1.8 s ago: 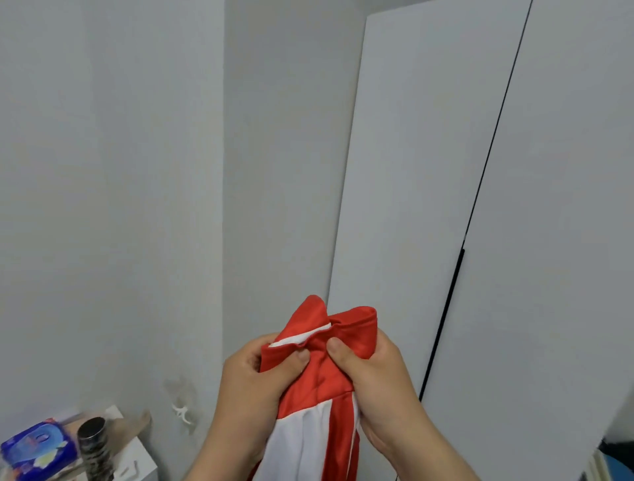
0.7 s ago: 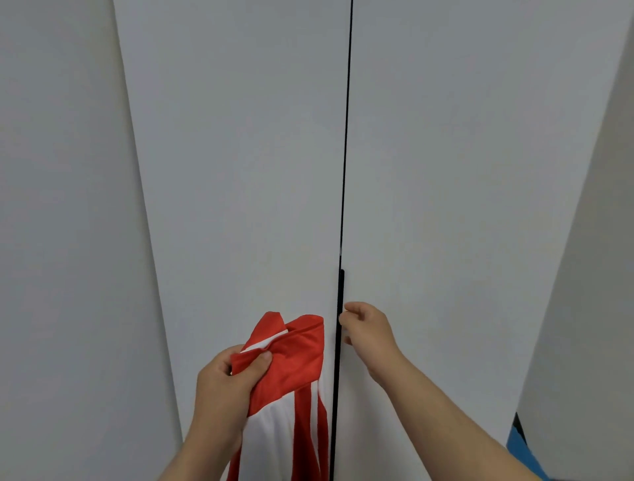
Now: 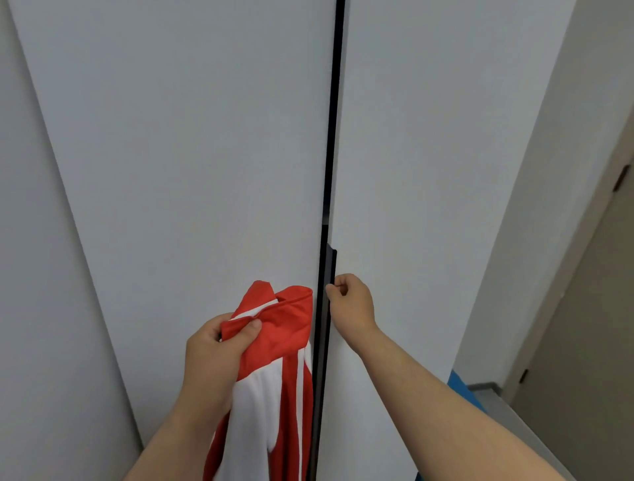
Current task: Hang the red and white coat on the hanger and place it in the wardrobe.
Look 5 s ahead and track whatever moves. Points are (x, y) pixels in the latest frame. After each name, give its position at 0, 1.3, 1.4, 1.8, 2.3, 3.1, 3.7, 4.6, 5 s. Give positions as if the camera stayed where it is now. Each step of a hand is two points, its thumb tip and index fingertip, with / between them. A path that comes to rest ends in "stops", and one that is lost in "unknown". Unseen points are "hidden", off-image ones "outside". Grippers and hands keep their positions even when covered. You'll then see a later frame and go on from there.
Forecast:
red and white coat: (269, 387) outside outside outside outside (306, 411) (241, 396) outside outside
white wardrobe door with black handle: (431, 238) (537, 307) (531, 300) (536, 284) (558, 288) (545, 291) stops
plain white wardrobe door: (198, 228) (198, 228) (198, 228) (198, 228) (198, 228) (198, 228) (198, 228) (228, 266) (206, 303)
left hand: (258, 320)/(253, 314) (518, 355)/(496, 343) (541, 358)/(522, 348) (589, 347)/(554, 332) (568, 353)/(540, 340) (290, 329)/(281, 321) (232, 339)/(228, 328) (183, 433)/(174, 421) outside
right hand: (334, 286)/(331, 288) outside outside outside outside (378, 323)/(377, 294) (317, 280)/(330, 253) (312, 300)/(318, 307) (272, 367)/(278, 371)

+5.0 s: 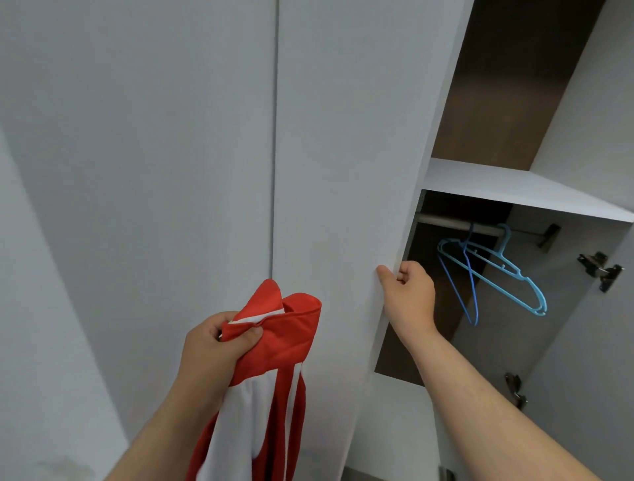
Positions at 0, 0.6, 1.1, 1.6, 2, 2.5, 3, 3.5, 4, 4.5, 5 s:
red and white coat: (263, 387) (218, 432) (180, 453) (164, 455) (240, 425) (387, 388) (469, 340) (439, 310) (410, 286) (414, 289) (421, 304)
dark blue wire hanger: (464, 275) (464, 275) (464, 275) (464, 275) (464, 275) (464, 275) (464, 275) (470, 262) (461, 273) (459, 263) (454, 264)
plain white wardrobe door: (347, 218) (296, 213) (249, 191) (223, 203) (223, 203) (223, 203) (223, 203) (223, 203) hidden hidden hidden
left hand: (259, 329)/(258, 318) (214, 383)/(204, 369) (167, 422)/(160, 411) (151, 435)/(144, 421) (230, 380)/(225, 369) (400, 356)/(374, 333) (457, 317)/(454, 301) (435, 284)/(433, 275) (412, 266)/(411, 259) (415, 263)/(411, 260) (432, 279)/(433, 274)
right hand: (383, 264)/(387, 267) (282, 286)/(296, 292) (200, 279)/(229, 259) (221, 299)/(231, 248) (276, 334)/(268, 335) (418, 331)/(418, 335) (489, 292)/(494, 287) (485, 288)/(482, 290) (475, 294)/(473, 300) (486, 291)/(483, 294) (495, 304)/(487, 306)

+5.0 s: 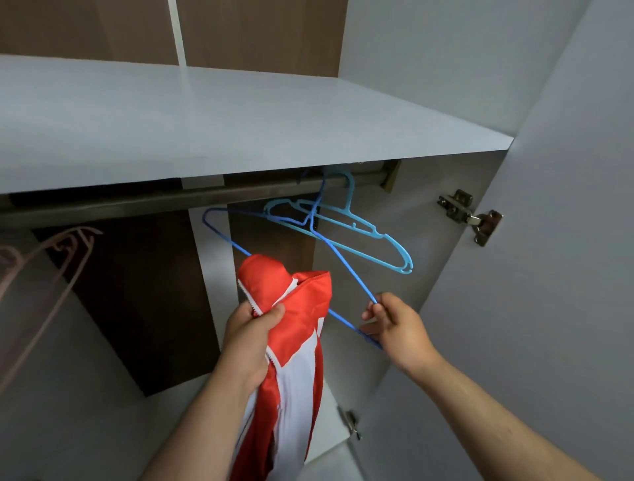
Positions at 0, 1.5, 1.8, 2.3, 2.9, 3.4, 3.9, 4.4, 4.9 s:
red and white coat: (285, 362) outside outside hidden hidden hidden hidden hidden hidden
dark blue wire hanger: (302, 256) outside outside hidden hidden hidden hidden hidden hidden
left hand: (285, 308)/(283, 295) outside outside unknown
right hand: (375, 304)/(371, 317) outside outside unknown

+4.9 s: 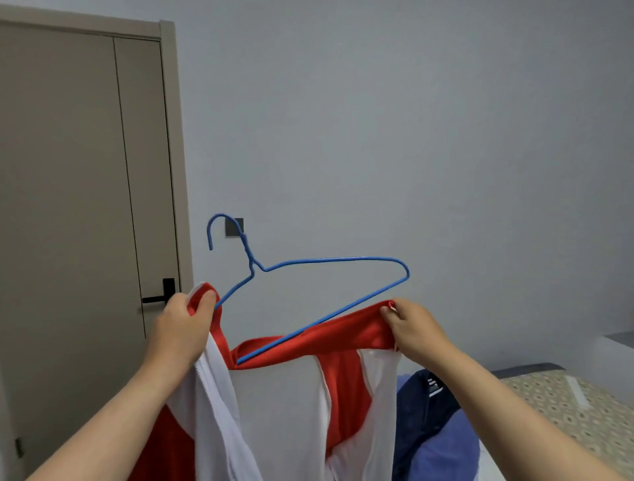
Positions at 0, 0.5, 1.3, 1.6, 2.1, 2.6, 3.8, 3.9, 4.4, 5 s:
red and white coat: (282, 407) (283, 411) (288, 418) (275, 413) (276, 398) (283, 406) (271, 403) (276, 404) (260, 400) (266, 404)
dark blue wire hanger: (263, 298) (269, 332) (296, 349) (263, 332) (254, 311) (291, 336) (292, 329) (295, 326) (299, 315) (296, 324)
left hand: (209, 291)/(200, 316) (240, 318)/(217, 326) (260, 317)/(244, 330) (227, 308)/(237, 317) (210, 301)/(223, 288) (260, 319)/(272, 312) (209, 309)/(216, 324) (233, 335)/(245, 345) (175, 305)/(189, 329) (181, 312)/(178, 324)
right hand: (383, 306)/(389, 323) (392, 305)/(387, 311) (376, 291)/(381, 308) (388, 339)/(385, 336) (383, 315)/(377, 318) (361, 327)/(357, 319) (339, 334)/(340, 338) (338, 329)/(335, 328) (338, 320)/(337, 317) (334, 311)/(351, 333)

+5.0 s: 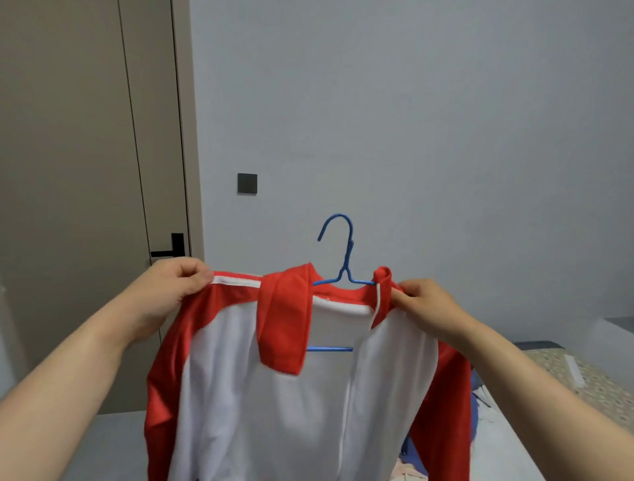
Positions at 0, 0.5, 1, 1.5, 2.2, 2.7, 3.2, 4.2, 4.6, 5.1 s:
red and white coat: (307, 382) (307, 383) (302, 399) (339, 413) (555, 454) outside outside outside outside outside
dark blue wire hanger: (339, 298) (327, 298) (340, 311) (360, 323) (590, 344) outside outside outside outside outside
left hand: (211, 277)/(211, 290) (257, 310)/(247, 320) (288, 303)/(268, 315) (325, 299)/(306, 316) (524, 314)/(490, 319) outside outside outside outside outside
right hand: (380, 286)/(395, 311) (374, 304)/(379, 302) (357, 314)/(349, 315) (419, 332)/(438, 361) outside outside outside outside outside outside

